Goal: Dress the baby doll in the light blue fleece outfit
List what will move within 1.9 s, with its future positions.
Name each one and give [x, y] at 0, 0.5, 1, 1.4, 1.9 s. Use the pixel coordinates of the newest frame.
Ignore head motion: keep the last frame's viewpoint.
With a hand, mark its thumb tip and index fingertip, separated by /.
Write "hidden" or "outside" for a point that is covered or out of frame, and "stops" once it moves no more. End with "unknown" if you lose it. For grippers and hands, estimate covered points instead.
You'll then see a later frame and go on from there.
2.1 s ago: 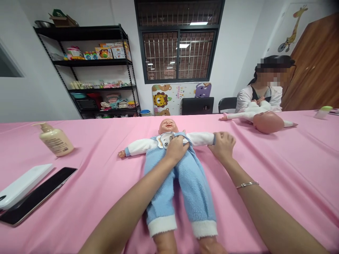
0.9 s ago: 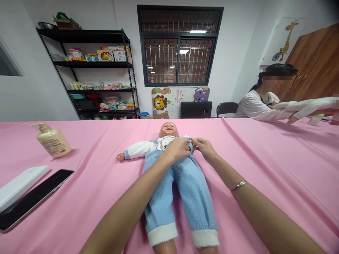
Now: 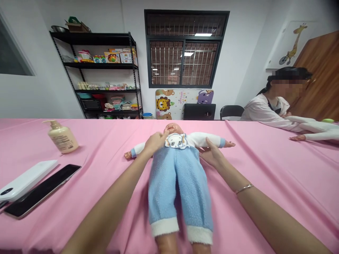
left hand: [171, 131]/[168, 139] [166, 150]/[161, 155] [158, 145]/[161, 148] [167, 155]/[165, 153] [166, 152]/[161, 158]
right hand: [204, 140]/[202, 140] [198, 146]/[195, 151] [195, 154]/[193, 152] [186, 157]/[186, 150] [189, 150]/[192, 156]

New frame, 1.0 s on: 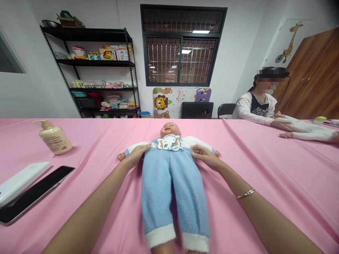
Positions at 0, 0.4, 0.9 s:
left hand: [154, 145]/[157, 147] [163, 155]/[161, 153] [162, 152]/[157, 158]
right hand: [191, 154]/[189, 151] [183, 157]/[182, 149] [185, 150]/[188, 155]

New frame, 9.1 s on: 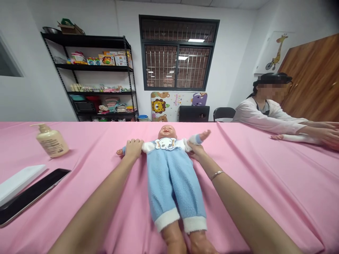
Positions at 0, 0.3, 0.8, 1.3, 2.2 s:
light blue fleece overalls: [172, 176] [172, 176] [166, 173] [163, 173] [163, 175]
left hand: [140, 146]/[142, 146] [138, 153]/[142, 146] [144, 159]/[147, 158] [145, 157]/[145, 151] [143, 152]/[143, 155]
right hand: [186, 142]/[188, 142] [192, 146]/[193, 147] [184, 152]/[187, 153] [156, 224]/[161, 227] [170, 155]/[174, 159]

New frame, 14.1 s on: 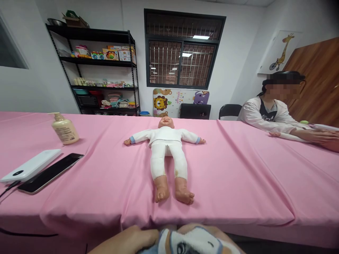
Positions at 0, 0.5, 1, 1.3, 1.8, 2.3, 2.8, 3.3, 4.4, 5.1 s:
baby doll in white top: [167, 143] [167, 143] [167, 140] [168, 138] stops
light blue fleece overalls: hidden [168, 215] [169, 197] [162, 185] [177, 172] [168, 172] [165, 172] [166, 165] [175, 151] [178, 162]

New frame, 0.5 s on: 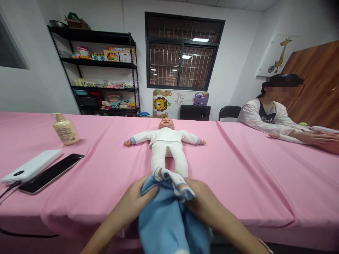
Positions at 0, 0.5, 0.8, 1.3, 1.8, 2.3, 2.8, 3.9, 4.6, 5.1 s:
baby doll in white top: [167, 144] [168, 141] [169, 139] [168, 136] [168, 138] stops
light blue fleece overalls: [169, 215] [170, 198] [163, 186] [178, 173] [169, 173] [166, 173] [167, 166] [175, 152] [179, 163] [180, 173]
left hand: [161, 188]/[160, 188] [163, 169]/[168, 163] [164, 161]/[166, 157] [159, 156]/[165, 153] [159, 147]/[160, 143] [159, 141]/[160, 143] [160, 139]/[159, 141] [160, 149]/[161, 145] [168, 156]/[172, 158] [178, 166]/[184, 171]

